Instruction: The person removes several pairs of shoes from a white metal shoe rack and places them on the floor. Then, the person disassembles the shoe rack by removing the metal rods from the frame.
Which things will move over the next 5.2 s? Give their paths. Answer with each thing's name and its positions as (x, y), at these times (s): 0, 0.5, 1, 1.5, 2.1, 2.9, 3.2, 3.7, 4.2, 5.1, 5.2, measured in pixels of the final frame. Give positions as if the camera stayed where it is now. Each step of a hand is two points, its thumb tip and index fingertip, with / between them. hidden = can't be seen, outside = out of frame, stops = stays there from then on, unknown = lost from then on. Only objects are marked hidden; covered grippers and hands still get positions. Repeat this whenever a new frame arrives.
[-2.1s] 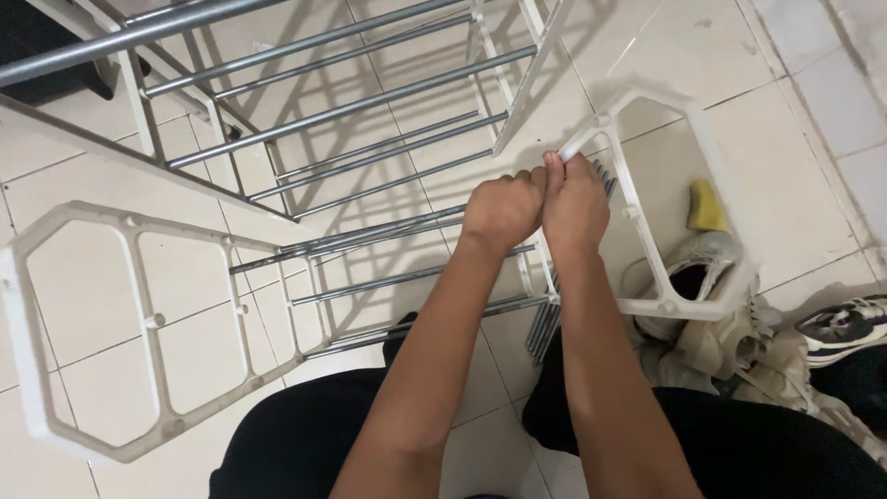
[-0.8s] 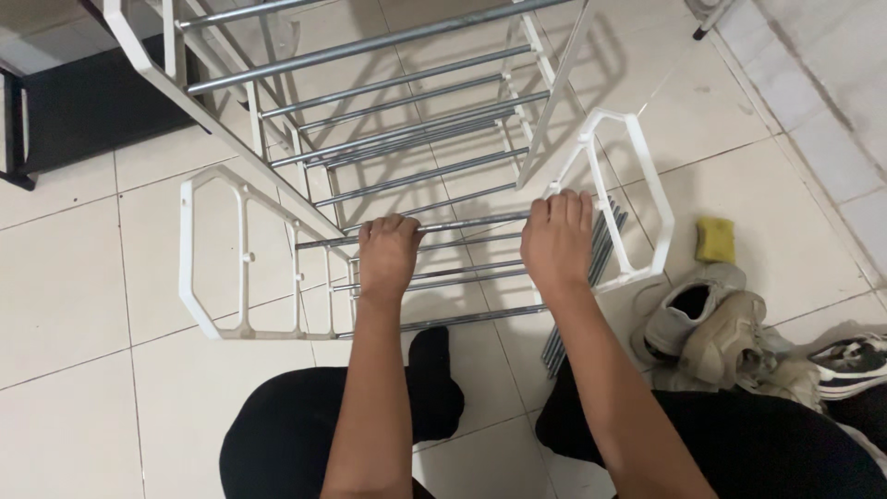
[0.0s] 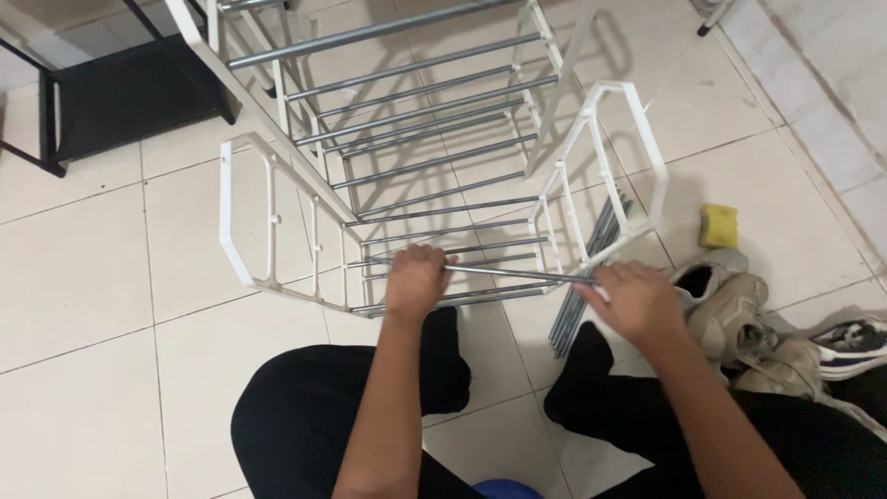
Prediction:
small white shoe rack with metal rods: (441, 247) (441, 247) (441, 247) (441, 247) (441, 247) (441, 247) (441, 247) (442, 235) (459, 239) (502, 258) (509, 261)
gray metal rod: (478, 272) (631, 304) (636, 259) (595, 261) (592, 260) hidden hidden hidden hidden hidden hidden
gray metal rod: (450, 295) (450, 295) (450, 295) (450, 295) (450, 295) (450, 295) (445, 265) (460, 283) (475, 282) (522, 289) (530, 294)
left hand: (452, 268)/(444, 263) (586, 325)/(582, 321) (594, 306)/(583, 292) (562, 279)/(561, 264) (550, 280)/(552, 267) (416, 305)/(405, 290) (356, 322)/(335, 317) (355, 294)/(343, 294) (373, 291)/(358, 287) (395, 254)/(400, 261) (394, 256)/(401, 264)
right hand: (575, 286)/(597, 274) (654, 280)/(684, 271) (600, 288)/(611, 284) (575, 274)/(586, 270) (567, 275)/(582, 270) (473, 249)/(481, 246) (439, 291)/(440, 270) (442, 294)/(437, 282) (430, 296)/(439, 282) (410, 274)/(419, 278) (410, 274)/(420, 278)

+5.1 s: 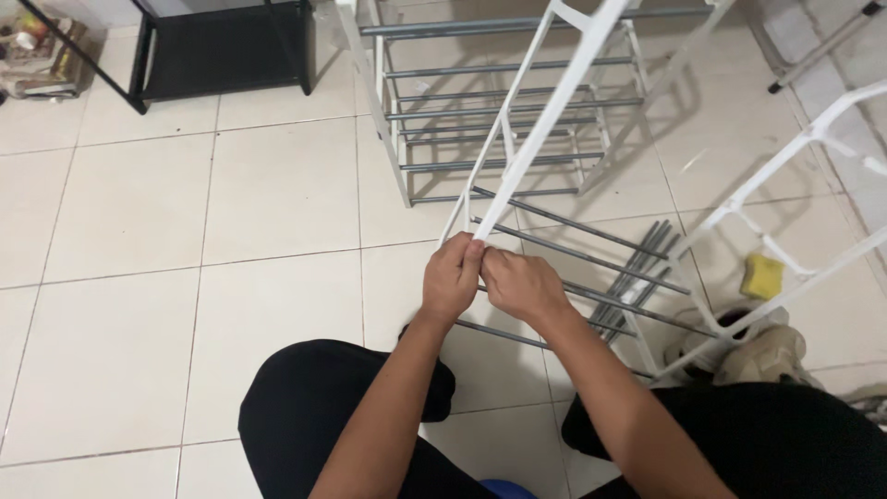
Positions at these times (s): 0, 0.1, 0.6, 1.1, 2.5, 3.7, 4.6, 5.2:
small white shoe rack with metal rods: (582, 263) (589, 268) (590, 272) (609, 278) (574, 269) (526, 261) (473, 259) (475, 253)
gray metal rod: (596, 297) (603, 303) (603, 306) (632, 311) (596, 298) (525, 306) (466, 301) (459, 301)
left hand: (476, 242)/(477, 250) (476, 243)/(478, 252) (498, 236)/(492, 238) (513, 242)/(506, 256) (492, 266)/(481, 267) (420, 284)/(394, 282) (571, 323)/(575, 310) (576, 316)/(566, 322)
right hand: (484, 263)/(491, 270) (484, 264)/(490, 270) (498, 266)/(504, 263) (516, 274)/(517, 274) (493, 292)/(496, 282) (652, 285)/(651, 285) (593, 291)/(594, 297) (591, 298)/(598, 299)

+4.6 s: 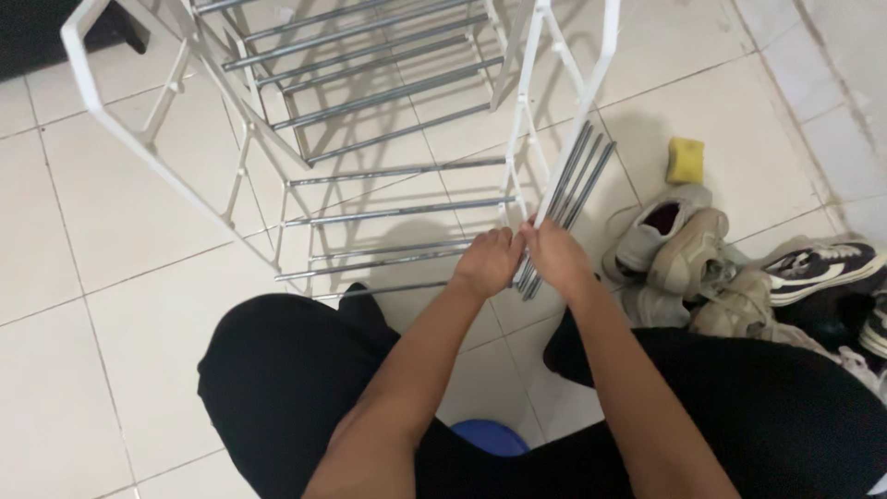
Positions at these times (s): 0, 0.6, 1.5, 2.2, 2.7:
gray metal rod: (402, 261) (394, 262) (391, 268) (389, 263) (424, 276)
left hand: (512, 257)/(514, 243) (516, 249)/(509, 257) (518, 246)/(505, 251) (516, 243)/(501, 243) (504, 245)/(488, 238)

